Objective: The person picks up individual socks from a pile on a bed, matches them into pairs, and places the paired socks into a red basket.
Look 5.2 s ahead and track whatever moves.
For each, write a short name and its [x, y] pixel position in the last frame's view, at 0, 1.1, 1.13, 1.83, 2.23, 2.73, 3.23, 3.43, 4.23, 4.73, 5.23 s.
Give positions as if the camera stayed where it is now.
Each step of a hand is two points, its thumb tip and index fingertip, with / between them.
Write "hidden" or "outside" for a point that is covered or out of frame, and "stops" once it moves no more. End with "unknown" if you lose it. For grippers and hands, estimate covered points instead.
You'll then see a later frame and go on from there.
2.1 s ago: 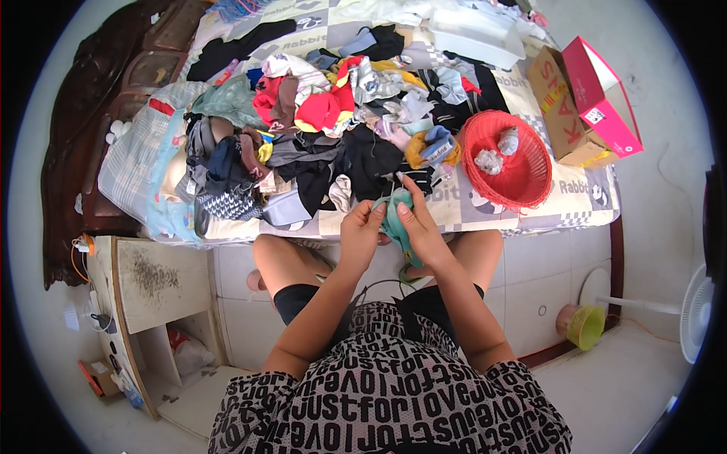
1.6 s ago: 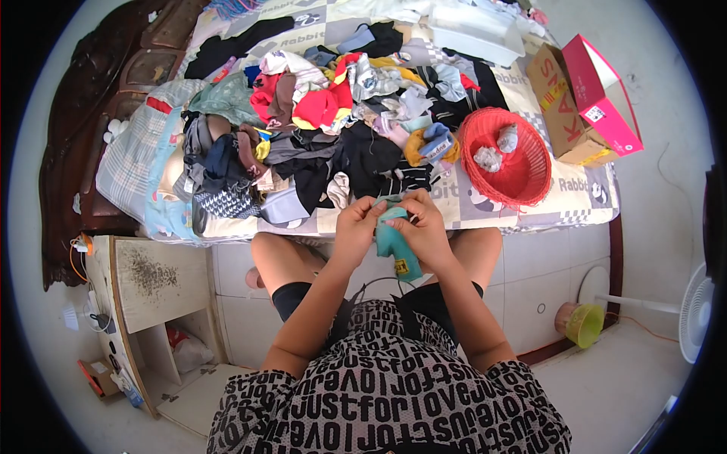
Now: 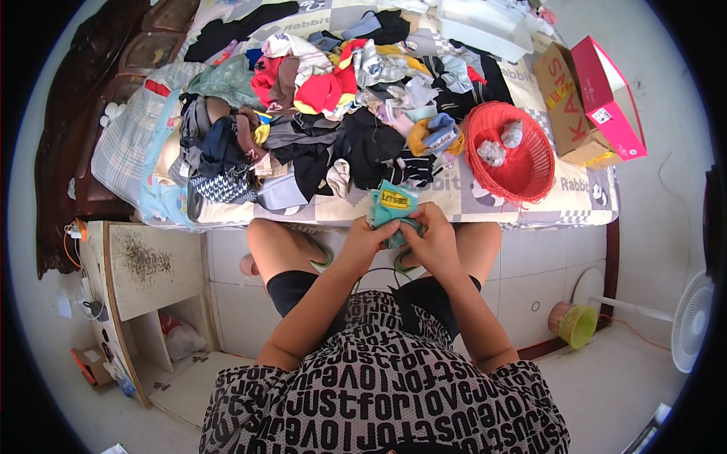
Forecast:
pair of teal socks: [393, 212] [398, 221] [397, 221] [392, 228] [414, 230] [418, 234] [413, 224] [430, 228] [514, 154] stops
dark navy sock: [219, 145] [219, 145] [219, 145] [219, 145] [219, 145] [219, 145] [219, 145] [219, 145] [223, 138] [299, 110] [365, 187]
left hand: [392, 219]/[398, 213] [399, 240]/[402, 221] [399, 240]/[402, 222] [384, 235]/[387, 213] [396, 225]/[402, 224] [404, 241]/[404, 227] [402, 230]/[402, 214] [422, 231]/[425, 222] [217, 146]/[206, 143] [277, 108]/[281, 106] [353, 185]/[360, 190]
right hand: [402, 231]/[410, 212] [414, 238]/[417, 227] [413, 239]/[416, 229] [405, 246]/[402, 230] [414, 239]/[410, 224] [418, 239]/[408, 230] [413, 233]/[410, 221] [419, 226]/[420, 216] [487, 195]/[487, 186] [451, 215]/[445, 210] [400, 218]/[393, 214]

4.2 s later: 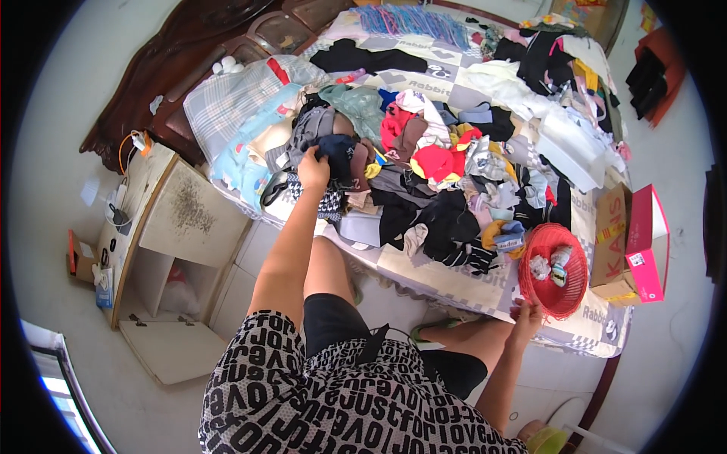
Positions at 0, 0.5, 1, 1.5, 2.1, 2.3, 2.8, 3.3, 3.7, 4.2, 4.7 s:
brown sock with number 23: [359, 166] [359, 166] [359, 166] [359, 166] [359, 166] [359, 166] [359, 166] [359, 166] [352, 161] [462, 276] [460, 309]
dark navy sock: [334, 153] [410, 166] [433, 256] [497, 279] hidden hidden hidden hidden hidden hidden hidden
black sock with frilled cuff: hidden [422, 137] [424, 144] [424, 144] [424, 144] [424, 144] [459, 162] [435, 247] stops
light blue sock with lettering: [510, 236] [510, 236] [510, 236] [510, 236] [507, 243] [505, 268] [488, 284] [512, 222] stops
left hand: [325, 156]/[316, 148] [393, 155]/[395, 154] [425, 249]/[427, 256] [423, 270]/[427, 267] [387, 242]/[390, 237] [374, 216]/[375, 210] [458, 175]/[460, 160] [423, 225]/[425, 211] [347, 181]/[348, 171] [443, 270]/[451, 266] [404, 147]/[395, 145]
right hand: [526, 301]/[528, 293] [493, 306]/[489, 300] [452, 293]/[444, 287] [513, 275]/[507, 280] [506, 256]/[515, 253] [507, 271]/[515, 268] [497, 282]/[497, 288] [528, 240]/[532, 234] [462, 290]/[459, 284] [483, 268]/[466, 256] [481, 295]/[468, 287]

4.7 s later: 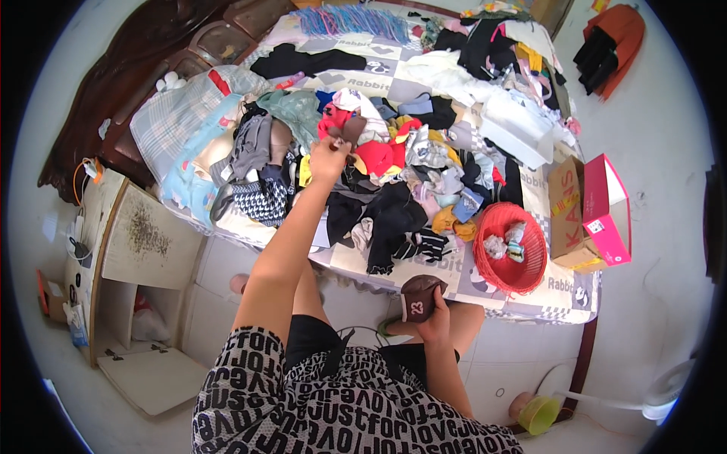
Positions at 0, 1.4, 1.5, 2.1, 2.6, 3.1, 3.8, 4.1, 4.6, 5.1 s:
brown sock with number 23: [420, 299] [387, 297] [368, 305] [368, 305] [365, 305] [361, 304] [410, 338] [395, 346] [408, 315] [406, 314]
brown sock with number 23: [350, 132] [374, 267] [360, 267] [338, 277] [339, 294] [342, 273] [409, 316] [395, 325] [400, 321] [412, 331]
left hand: [345, 146]/[337, 146] [378, 275]/[383, 268] [362, 265]/[365, 257] [341, 287]/[344, 285] [342, 322]/[345, 323] [347, 288]/[341, 285] [401, 319]/[406, 305] [388, 324]/[393, 310] [386, 314]/[395, 308] [396, 326]/[401, 322]
right hand: [439, 282]/[425, 276] [394, 267]/[394, 257] [394, 278]/[397, 268] [377, 311]/[375, 308] [373, 312]/[379, 306] [366, 315]/[370, 311] [424, 311]/[431, 306] [411, 316]/[404, 316] [395, 329]/[393, 312] [418, 323]/[413, 313]

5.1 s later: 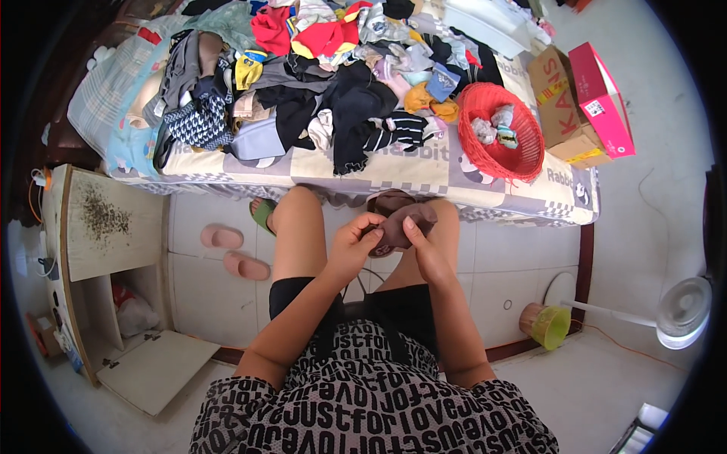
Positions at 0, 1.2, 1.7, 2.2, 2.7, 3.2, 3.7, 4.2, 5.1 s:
brown sock with number 23: [390, 205] [398, 201] [375, 232] [393, 217] [376, 234] [375, 227] [366, 235] [353, 228] [363, 247]
brown sock with number 23: [403, 226] [396, 213] [374, 237] [394, 222] [377, 238] [373, 231] [365, 236] [353, 228] [363, 247]
left hand: [381, 232]/[386, 225] [370, 225]/[375, 240] [371, 227]/[385, 220] [382, 240]/[388, 226] [362, 224]/[376, 222] [365, 238]/[367, 216] [371, 239]/[375, 211] [360, 227]/[364, 206] [364, 255]/[364, 247]
right hand: [409, 221]/[399, 213] [410, 201]/[415, 187] [390, 285]/[379, 281] [387, 248]/[397, 232] [385, 256]/[383, 246] [393, 236]/[408, 197] [390, 231]/[389, 222] [375, 239]/[375, 223] [377, 251]/[370, 234]

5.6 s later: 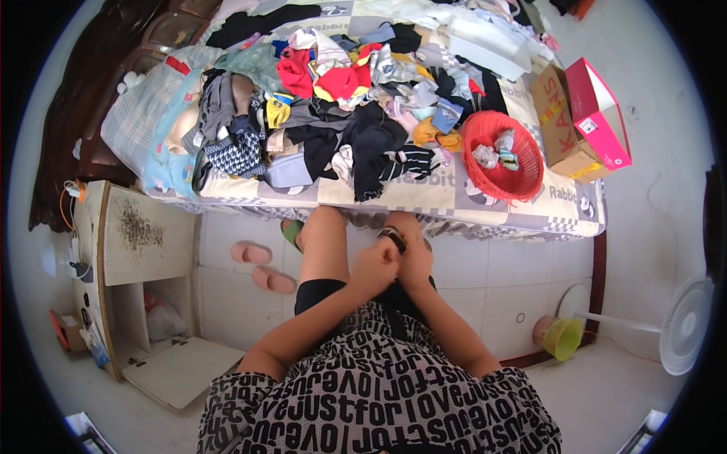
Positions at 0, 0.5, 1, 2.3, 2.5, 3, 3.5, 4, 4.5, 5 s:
brown sock with number 23: [393, 238] [504, 152] [498, 176] stops
brown sock with number 23: [393, 238] [504, 152] [498, 176] stops
black sock with frilled cuff: [368, 174] [370, 171] [418, 214] [382, 174] [380, 188] [380, 188] [380, 188] [380, 188] [380, 188] [415, 188]
black sock with frilled cuff: [326, 110] [326, 110] [326, 110] [326, 110] [326, 110] [326, 110] [314, 105] [315, 102] [338, 15] [366, 202]
red and yellow sock: [343, 82] [343, 82] [343, 82] [343, 82] [343, 82] [366, 66] [370, 74] stops
left hand: [394, 262]/[390, 259] [367, 207]/[369, 186] [399, 222]/[405, 207] [341, 176]/[338, 167] [336, 134]/[335, 121] [314, 49]/[319, 41] [310, 101]/[305, 107] [311, 93]/[303, 96] [301, 19]/[310, 15] [325, 191]/[352, 178]
right hand: [398, 245]/[402, 233] [504, 173]/[512, 164] [431, 203]/[401, 203] [415, 189]/[415, 180] [409, 199]/[411, 190] [401, 206]/[404, 202] [397, 210]/[391, 200] [409, 207]/[398, 199] [413, 204]/[400, 198] [448, 190]/[420, 177]

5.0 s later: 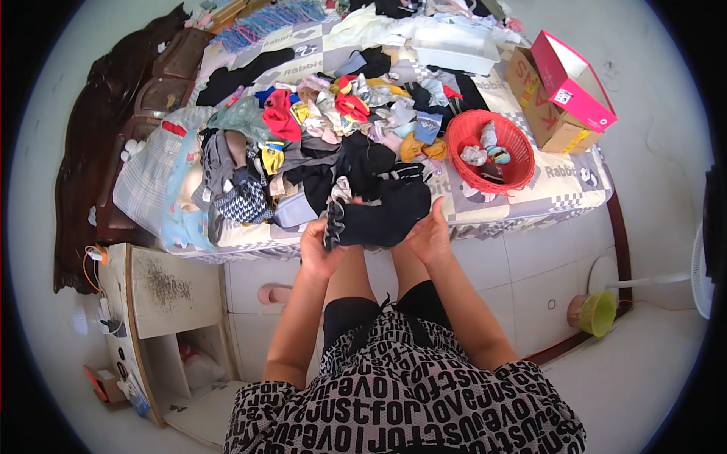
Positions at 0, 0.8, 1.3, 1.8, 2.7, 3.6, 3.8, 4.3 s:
black sock with frilled cuff: [404, 202] [396, 232] [386, 252] [382, 238] [374, 260] [379, 256] [387, 255] [379, 241]
black sock with frilled cuff: [363, 225] [356, 229] [377, 218] [384, 230] [382, 259] [386, 255] [392, 254] [385, 240]
left hand: [325, 222]/[346, 206] [344, 202]/[348, 200] [372, 207]/[387, 203] [380, 234]/[389, 219] [382, 247]/[391, 241] [382, 244]/[387, 234] [387, 248]/[390, 237] [374, 245]/[375, 233]
right hand: [437, 197]/[410, 191] [415, 209]/[409, 201] [397, 237]/[396, 225] [398, 222]/[395, 212] [397, 239]/[391, 211] [397, 236]/[396, 216] [397, 244]/[396, 228] [404, 246]/[394, 228]

